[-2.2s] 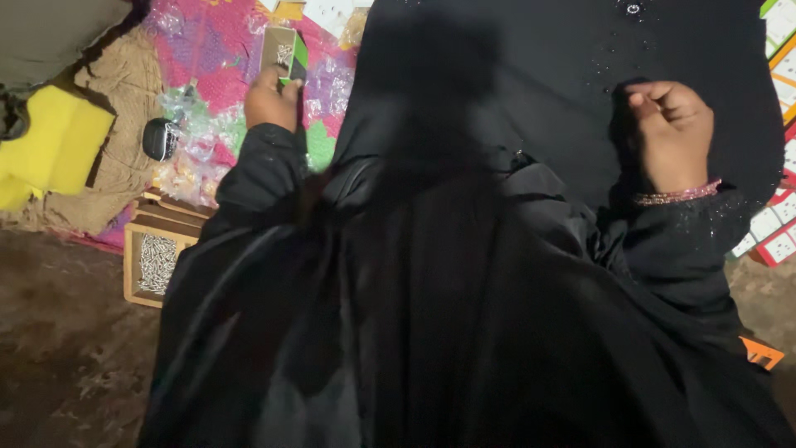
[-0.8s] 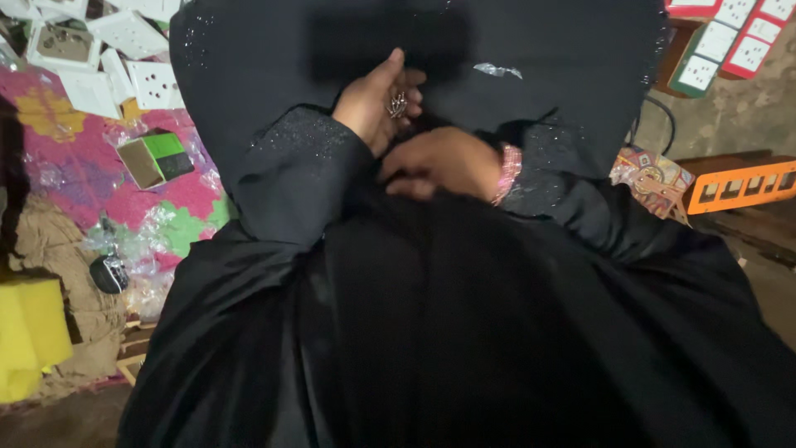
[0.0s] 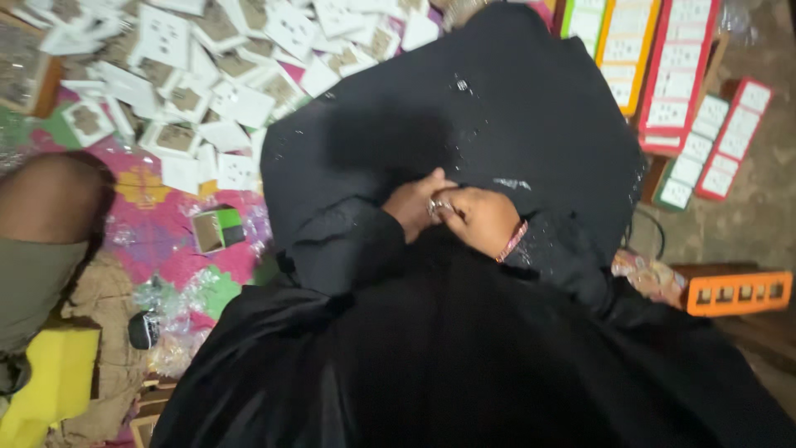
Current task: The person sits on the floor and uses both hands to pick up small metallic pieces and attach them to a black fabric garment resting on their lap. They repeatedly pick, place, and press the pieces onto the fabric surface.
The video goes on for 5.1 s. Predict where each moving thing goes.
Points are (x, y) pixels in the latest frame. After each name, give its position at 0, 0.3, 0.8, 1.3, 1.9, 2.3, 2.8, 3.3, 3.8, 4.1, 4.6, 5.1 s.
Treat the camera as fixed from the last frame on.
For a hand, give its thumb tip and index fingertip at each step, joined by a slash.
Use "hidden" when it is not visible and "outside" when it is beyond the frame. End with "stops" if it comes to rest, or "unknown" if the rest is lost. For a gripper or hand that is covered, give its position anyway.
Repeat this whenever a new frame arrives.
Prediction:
left hand: (438, 173)/(457, 189) (444, 167)/(462, 184) (445, 188)/(447, 190) (442, 188)/(443, 188) (465, 183)/(462, 192) (474, 186)/(468, 196) (472, 179)/(465, 192) (473, 183)/(464, 194) (473, 183)/(463, 194) (465, 183)/(462, 193) (465, 185)/(457, 195) (462, 176)/(458, 184)
right hand: (443, 210)/(440, 207) (445, 202)/(442, 197) (455, 187)/(451, 186) (452, 195)/(448, 186) (466, 196)/(466, 192) (471, 195)/(472, 194) (470, 192)/(470, 191) (467, 192)/(469, 191) (468, 194)/(469, 195) (469, 193)/(470, 193) (467, 194)/(469, 193) (489, 184)/(482, 182)

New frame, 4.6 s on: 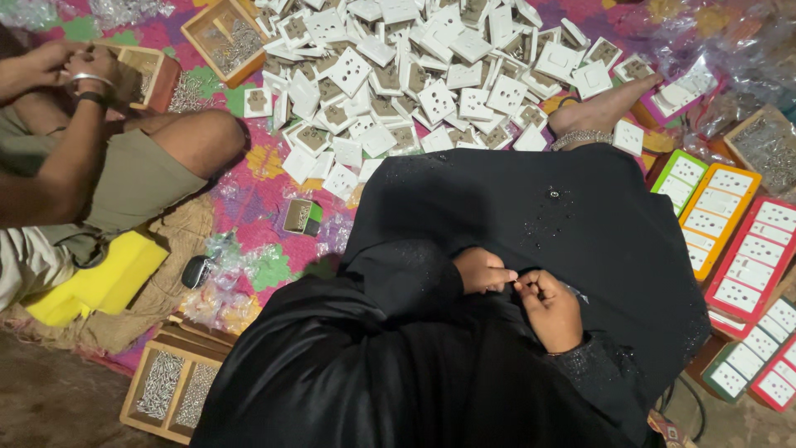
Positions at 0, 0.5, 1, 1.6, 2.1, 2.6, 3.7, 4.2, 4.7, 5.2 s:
small shiny metal fittings: hidden (543, 295) hidden hidden (539, 289) hidden hidden hidden (535, 290) (525, 298)
left hand: (522, 276)/(509, 283) (522, 267)/(514, 275) (528, 268)/(523, 276) (526, 274)/(520, 281) (518, 270)/(517, 276) (519, 273)/(514, 283) (516, 270)/(508, 284) (518, 272)/(509, 282) stops
right hand: (519, 286)/(521, 286) (543, 286)/(537, 282) (500, 292)/(509, 294) (512, 286)/(511, 284) (517, 279)/(513, 272) (516, 283)/(515, 281) (519, 283)/(518, 283) (516, 286)/(516, 286) (538, 285)/(535, 282) (503, 291)/(502, 281)

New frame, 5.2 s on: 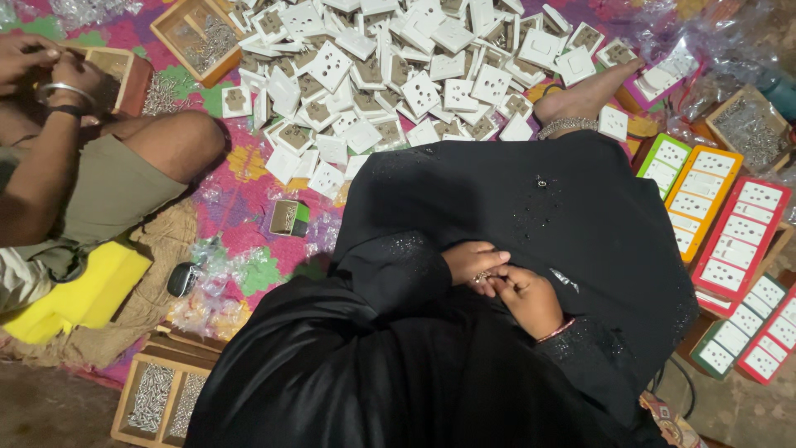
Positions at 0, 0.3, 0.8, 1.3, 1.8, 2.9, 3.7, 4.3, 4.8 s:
left hand: (510, 252)/(505, 269) (512, 260)/(507, 273) (496, 265)/(497, 269) (482, 269)/(480, 272) (483, 266)/(482, 275) (493, 264)/(489, 275) (494, 265)/(486, 278) (492, 270)/(486, 276) (485, 266)/(476, 273)

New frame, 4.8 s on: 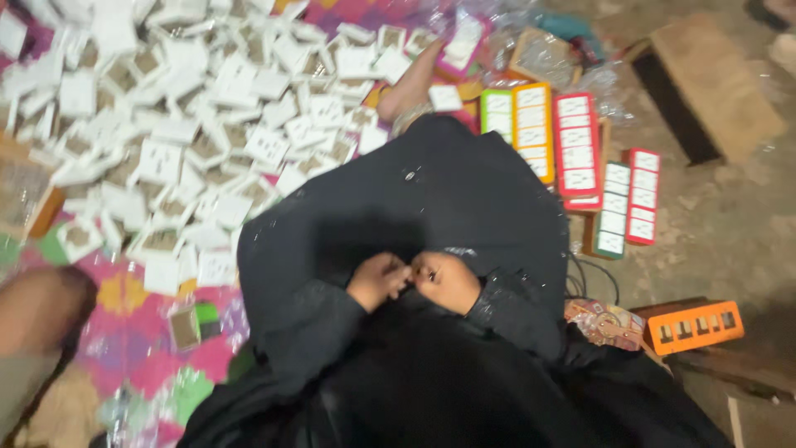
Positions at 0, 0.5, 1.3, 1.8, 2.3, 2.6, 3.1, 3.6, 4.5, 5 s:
left hand: (409, 266)/(405, 276) (400, 267)/(397, 277) (399, 269)/(395, 280) (396, 264)/(392, 282) (392, 257)/(399, 268) (393, 258)/(401, 264) (397, 258)/(403, 267) (398, 268)/(401, 268) (395, 253)/(400, 265) (398, 254)/(401, 271)
right hand: (416, 277)/(416, 273) (414, 280)/(408, 273) (412, 279)/(407, 275) (411, 277)/(408, 274) (402, 275)/(398, 273) (398, 287)/(398, 284) (402, 278)/(398, 273) (408, 267)/(403, 262) (410, 270)/(407, 265) (412, 265)/(411, 262)

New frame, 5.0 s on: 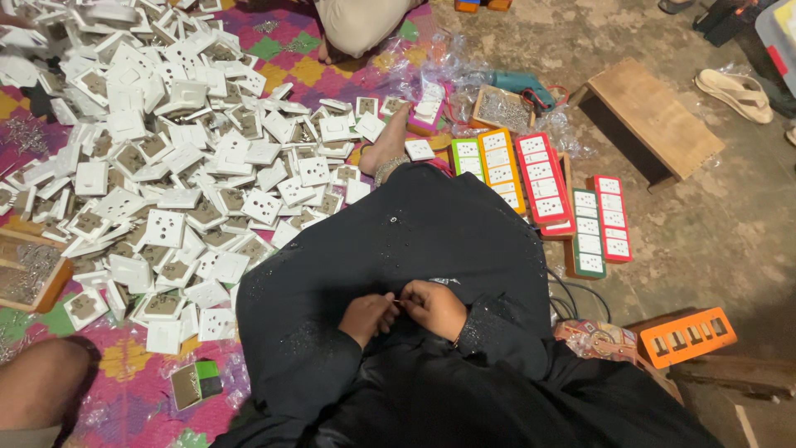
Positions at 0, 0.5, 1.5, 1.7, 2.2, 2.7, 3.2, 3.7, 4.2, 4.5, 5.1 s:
left hand: (392, 295)/(397, 312) (394, 295)/(396, 304) (393, 296)/(401, 301) (396, 302)/(401, 307) (384, 310)/(388, 320) (380, 314)/(384, 323) (379, 310)/(386, 322) (390, 318)/(389, 324) (386, 299)/(397, 309) (382, 293)/(403, 302) (401, 310)/(409, 312)
right hand: (406, 304)/(404, 301) (408, 304)/(405, 303) (402, 321)/(393, 312) (403, 313)/(396, 306) (400, 315)/(396, 308) (392, 319)/(392, 313) (396, 318)/(396, 313) (402, 321)/(402, 314) (433, 302)/(433, 305) (408, 326)/(405, 315) (411, 310)/(407, 312)

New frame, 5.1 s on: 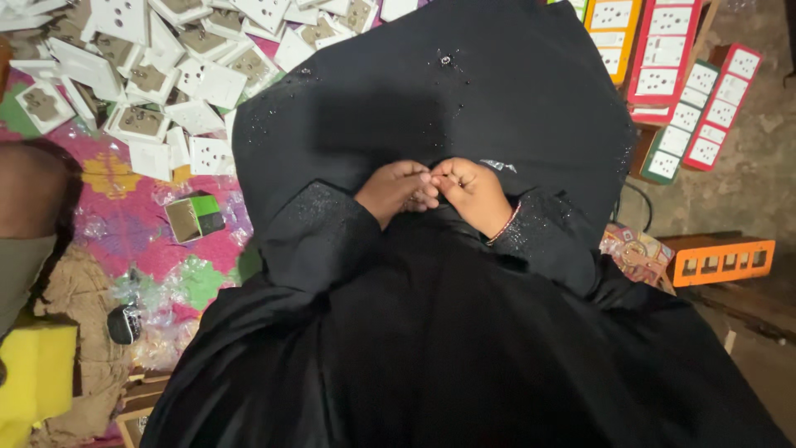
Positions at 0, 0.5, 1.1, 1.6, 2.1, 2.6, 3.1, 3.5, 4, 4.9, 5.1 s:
bunch of small silver screws: (414, 199) (413, 203) hidden hidden hidden hidden (397, 193) (408, 192) (402, 211) hidden hidden
left hand: (426, 176)/(433, 179) (425, 183)/(427, 187) (428, 178)/(425, 188) (432, 180)/(430, 189) (422, 183)/(425, 195) (420, 188)/(418, 189) (388, 153)/(415, 159) (395, 157)/(419, 162) (418, 188)/(424, 190) (414, 189)/(415, 195) (414, 190)/(413, 191)
right hand: (437, 179)/(432, 180) (437, 183)/(432, 180) (440, 184)/(437, 183) (441, 188)/(444, 187) (442, 188)/(442, 188) (440, 192)/(440, 190) (443, 191)/(444, 186) (425, 200)/(429, 196) (432, 196)/(428, 188) (432, 198)/(430, 194) (432, 198)/(431, 194)

